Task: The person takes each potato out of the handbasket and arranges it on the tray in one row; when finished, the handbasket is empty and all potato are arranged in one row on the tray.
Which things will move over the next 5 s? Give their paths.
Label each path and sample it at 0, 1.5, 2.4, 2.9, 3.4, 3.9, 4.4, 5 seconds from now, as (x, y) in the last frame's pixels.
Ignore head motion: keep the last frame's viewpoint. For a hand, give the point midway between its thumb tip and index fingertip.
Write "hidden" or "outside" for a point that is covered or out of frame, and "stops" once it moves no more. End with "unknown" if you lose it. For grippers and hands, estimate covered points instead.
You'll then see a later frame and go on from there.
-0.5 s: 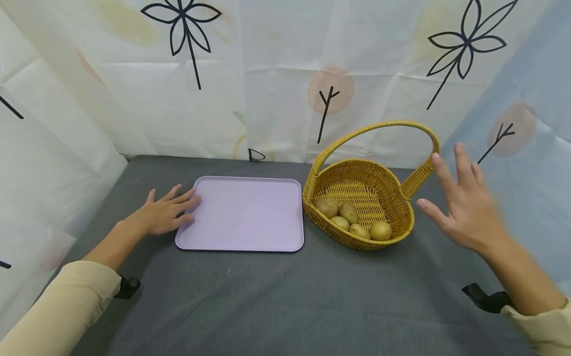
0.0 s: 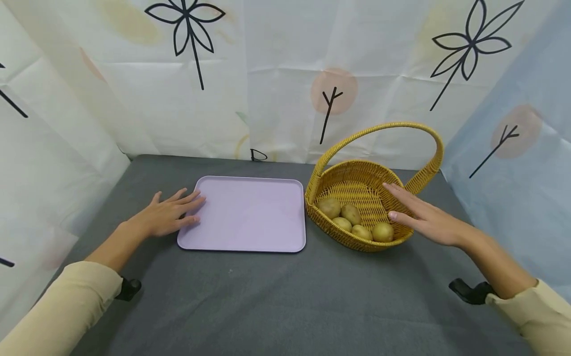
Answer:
large round yellow potato: (383, 232) (382, 232) (379, 222) (352, 219) (282, 218) (236, 220) (208, 238) (206, 235)
right hand: (387, 198) (374, 230) (375, 223) (350, 220) (278, 223) (229, 225) (201, 239) (196, 236)

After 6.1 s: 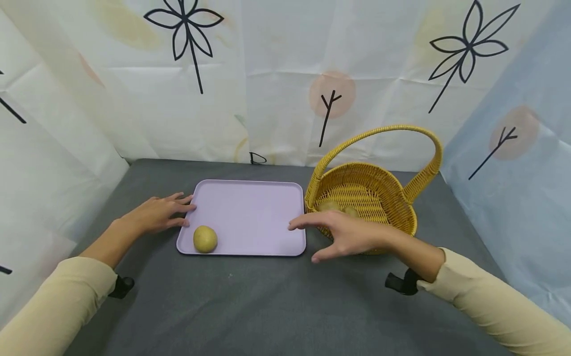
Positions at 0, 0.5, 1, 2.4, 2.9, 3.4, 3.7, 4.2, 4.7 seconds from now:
pale yellow potato: (361, 235) (361, 235) (361, 235) (361, 235) (360, 235) (361, 233) (360, 228) (318, 224) (269, 224)
right hand: (298, 245) (357, 228) (360, 227) (360, 233) (358, 235) (359, 232) (357, 227) (314, 224) (265, 226)

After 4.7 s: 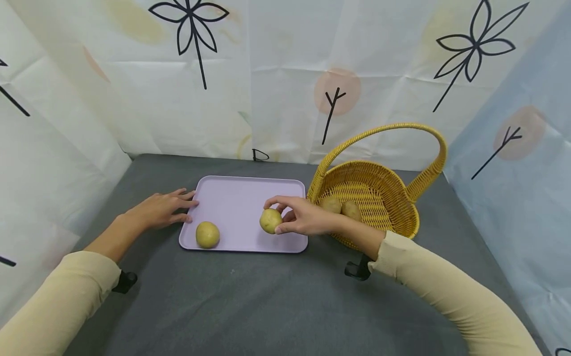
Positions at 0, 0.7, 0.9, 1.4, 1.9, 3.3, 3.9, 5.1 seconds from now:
pale yellow potato: (271, 222) (232, 232) stops
right hand: (268, 223) (227, 234) (223, 235) (231, 234) (291, 237) (348, 207) (353, 216) (359, 218)

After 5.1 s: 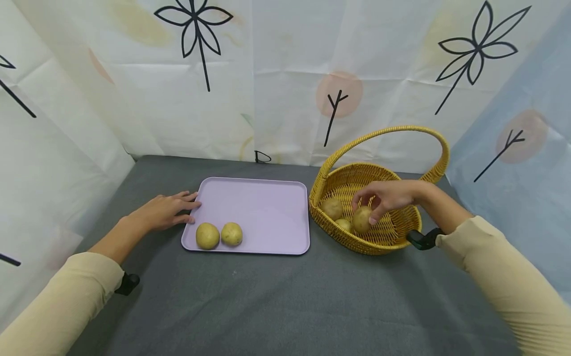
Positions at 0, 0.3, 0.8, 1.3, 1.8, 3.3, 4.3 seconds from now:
brownish oval potato: (362, 220) (359, 219) (323, 226) (278, 233) (260, 237) (252, 237) (252, 237)
right hand: (361, 219) (357, 218) (320, 227) (277, 232) (259, 232) (329, 228) (347, 222)

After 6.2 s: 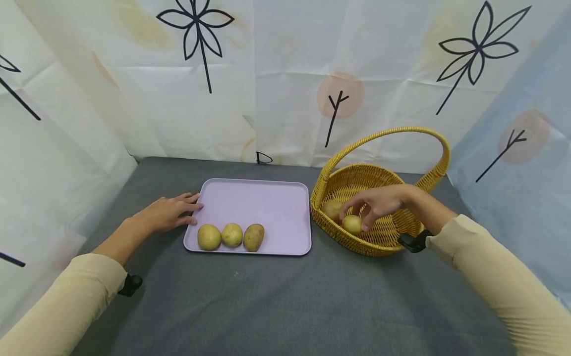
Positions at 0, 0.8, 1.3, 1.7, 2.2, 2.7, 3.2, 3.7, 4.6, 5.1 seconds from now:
small round yellow potato: (352, 224) (328, 223) (290, 230) (278, 238) (272, 240) stops
right hand: (351, 227) (326, 225) (288, 233) (274, 241) (271, 236) (286, 238) (321, 226) (335, 210) (330, 213) (328, 214)

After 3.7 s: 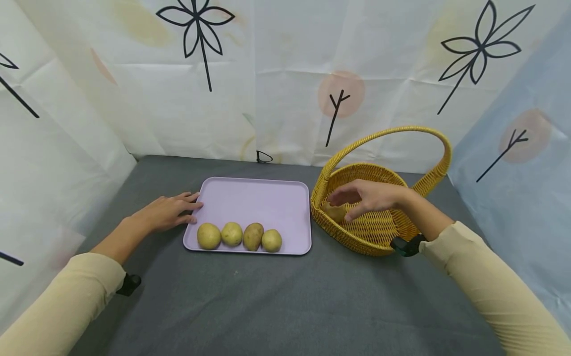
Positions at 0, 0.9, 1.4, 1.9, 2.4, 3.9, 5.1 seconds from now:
large oblong tan potato: (335, 212) (334, 213) (333, 213) (337, 212) (344, 211) (300, 242) (297, 239)
right hand: (336, 210) (330, 213) (329, 213) (333, 211) (341, 210) (296, 244) (294, 236)

